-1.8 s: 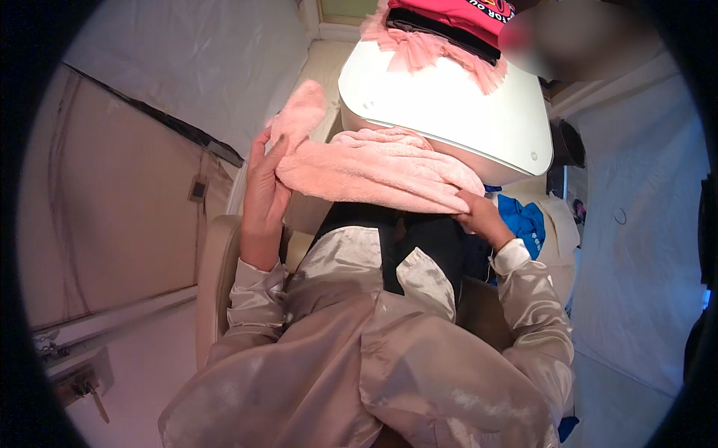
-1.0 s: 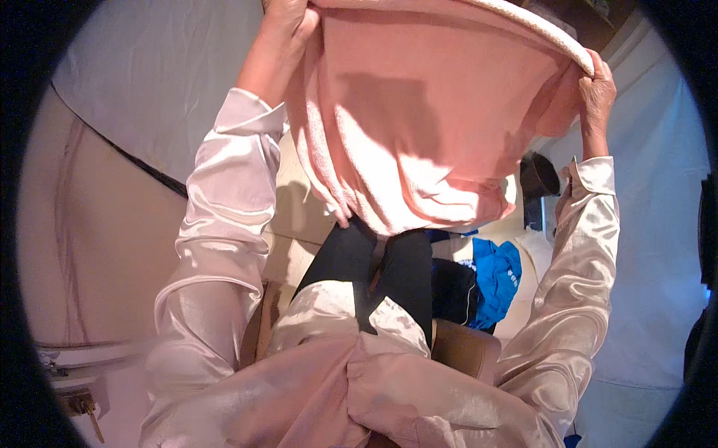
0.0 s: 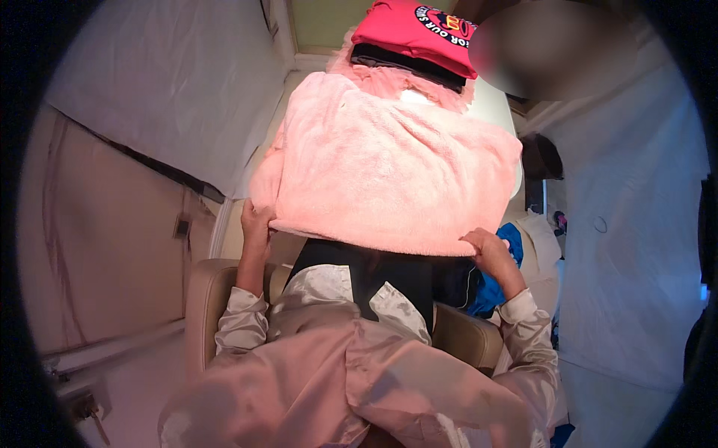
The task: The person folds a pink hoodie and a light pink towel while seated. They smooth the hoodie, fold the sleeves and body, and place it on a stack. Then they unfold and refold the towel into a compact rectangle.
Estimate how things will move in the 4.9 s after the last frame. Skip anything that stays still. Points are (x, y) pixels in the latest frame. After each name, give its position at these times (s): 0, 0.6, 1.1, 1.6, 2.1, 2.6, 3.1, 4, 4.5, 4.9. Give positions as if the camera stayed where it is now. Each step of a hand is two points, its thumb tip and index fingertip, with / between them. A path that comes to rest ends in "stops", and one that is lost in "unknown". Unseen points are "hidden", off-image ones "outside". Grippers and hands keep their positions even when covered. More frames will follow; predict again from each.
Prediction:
light pink towel: (387, 168) (391, 190) (397, 187) (391, 195) (375, 232) (388, 236) (390, 234) (359, 230) (365, 249) (371, 228)
left hand: (272, 212)/(266, 196) (285, 216)/(281, 195) (350, 116)/(335, 106) (309, 168)/(303, 168) (307, 249)/(301, 248) (380, 195)/(378, 193) (374, 199)/(375, 197) (359, 267)/(360, 259) (381, 235)/(387, 214) (327, 186)/(330, 182)
right hand: (469, 250)/(463, 241) (441, 262)/(442, 258) (502, 138)/(505, 143) (533, 179)/(530, 177) (468, 281)/(469, 283) (459, 302)/(456, 299) (438, 214)/(437, 195) (392, 243)/(384, 235) (388, 223)/(392, 216) (444, 229)/(446, 215)

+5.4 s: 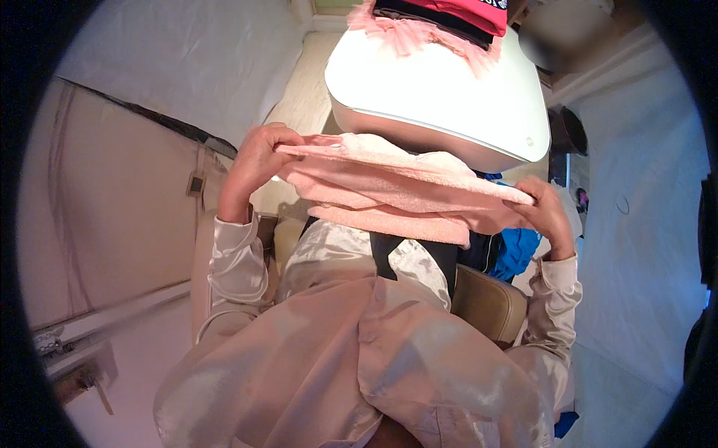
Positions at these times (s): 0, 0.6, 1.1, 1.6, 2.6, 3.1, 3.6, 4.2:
light pink towel: (395, 187) (391, 170) (382, 163) (387, 183) (381, 178) (381, 181) (382, 186) (388, 188)
left hand: (297, 156)/(303, 145) (299, 71)/(296, 46) (334, 131)/(345, 96) (371, 160)/(359, 128) (355, 143)/(369, 139) (360, 147)/(369, 131) (390, 142)/(394, 143) (391, 165)/(407, 150)
right hand: (512, 203)/(515, 196) (491, 249)/(489, 220) (418, 214)/(407, 202) (400, 199)/(388, 171) (420, 157)/(425, 146) (382, 179)/(380, 170) (383, 177)/(377, 171) (400, 148)/(403, 144)

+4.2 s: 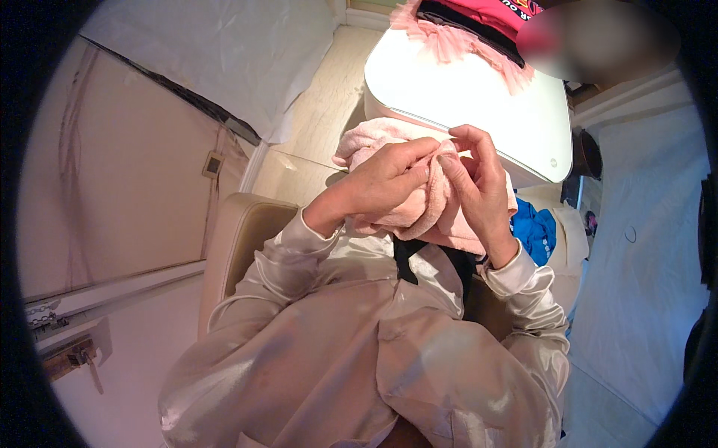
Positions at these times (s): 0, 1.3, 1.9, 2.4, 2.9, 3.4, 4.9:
light pink towel: (426, 193) (455, 171) (427, 184) (433, 181) (402, 191) (397, 197) (349, 223)
left hand: (433, 171)/(447, 158) (363, 136)/(346, 127) (326, 204)/(335, 175) (362, 217)/(372, 208) (315, 234)/(324, 228) (326, 254)/(344, 246) (299, 318)/(321, 309)
right hand: (444, 156)/(446, 152) (585, 124)/(585, 119) (462, 134)/(468, 120) (359, 209)/(371, 187) (452, 228)/(447, 214) (449, 235)/(451, 233) (358, 203)/(331, 194)

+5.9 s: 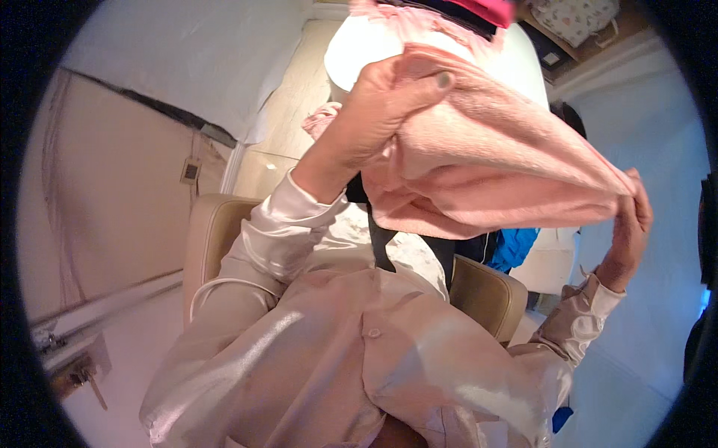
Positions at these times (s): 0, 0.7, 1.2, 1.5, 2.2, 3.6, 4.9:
light pink towel: (471, 157) (383, 133) (395, 175) (385, 172) (368, 172) (381, 192) (359, 202)
left hand: (442, 79)/(453, 65) (232, 35)/(248, 24) (395, 135)/(406, 116) (372, 129)/(380, 127) (325, 126)/(331, 126) (315, 229)/(318, 219) (328, 288)/(335, 280)
right hand: (617, 189)/(612, 179) (494, 142)/(486, 145) (399, 115)/(406, 102) (411, 145)/(420, 123) (398, 169)/(404, 151) (440, 196)/(443, 195) (398, 234)/(383, 221)

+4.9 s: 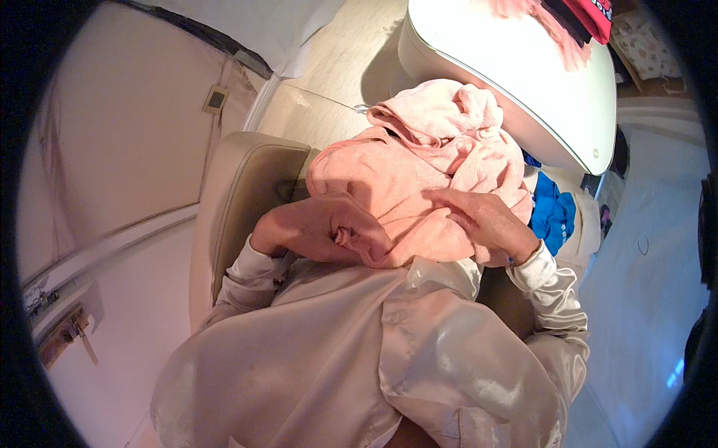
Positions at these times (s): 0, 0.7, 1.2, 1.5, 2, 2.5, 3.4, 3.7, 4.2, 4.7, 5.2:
light pink towel: (421, 174) (439, 172) (449, 158) (445, 155) (439, 161) (449, 159) (451, 161) (443, 167) (527, 199) (665, 217) (640, 167)
left hand: (372, 269)/(381, 261) (363, 216)/(382, 207) (379, 119)/(378, 126) (369, 114)/(361, 125) (364, 118)/(371, 119) (402, 90)/(425, 75) (393, 236)/(398, 213) (367, 269)/(384, 243) (607, 197)/(604, 189) unknown
right hand: (449, 216)/(436, 199) (481, 205)/(475, 189) (511, 189)/(515, 172) (493, 199)/(497, 180) (494, 189)/(505, 185) (499, 161)/(502, 158) (450, 211)/(462, 188) (459, 217)/(462, 194) (594, 216)/(598, 208) (689, 261)/(692, 259) (614, 219)/(624, 221)

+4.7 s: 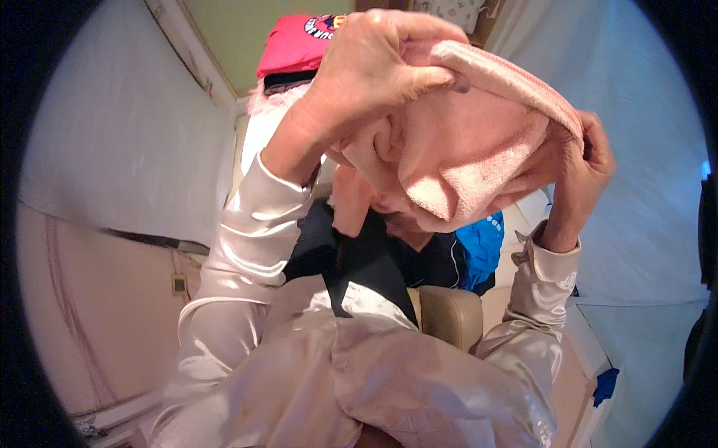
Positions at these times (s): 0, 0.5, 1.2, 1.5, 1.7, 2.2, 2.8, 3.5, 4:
light pink towel: (454, 146) (390, 148) (332, 218) (327, 227) (324, 228) (322, 225) (338, 221) (301, 243) (293, 242)
left hand: (428, 76)/(452, 38) (352, 85)/(378, 67) (281, 196)/(283, 188) (281, 217)/(280, 214) (278, 219)/(270, 214) (272, 206)/(258, 208) (274, 224)/(275, 210) (239, 253)/(242, 246) (242, 246)/(246, 241)
right hand: (555, 125)/(555, 121) (434, 198)/(454, 186) (409, 214)/(410, 194) (402, 223)/(402, 204) (399, 218)/(399, 199) (395, 197)/(397, 189) (258, 214)/(268, 208) (359, 200)/(360, 194) (317, 257)/(315, 242)

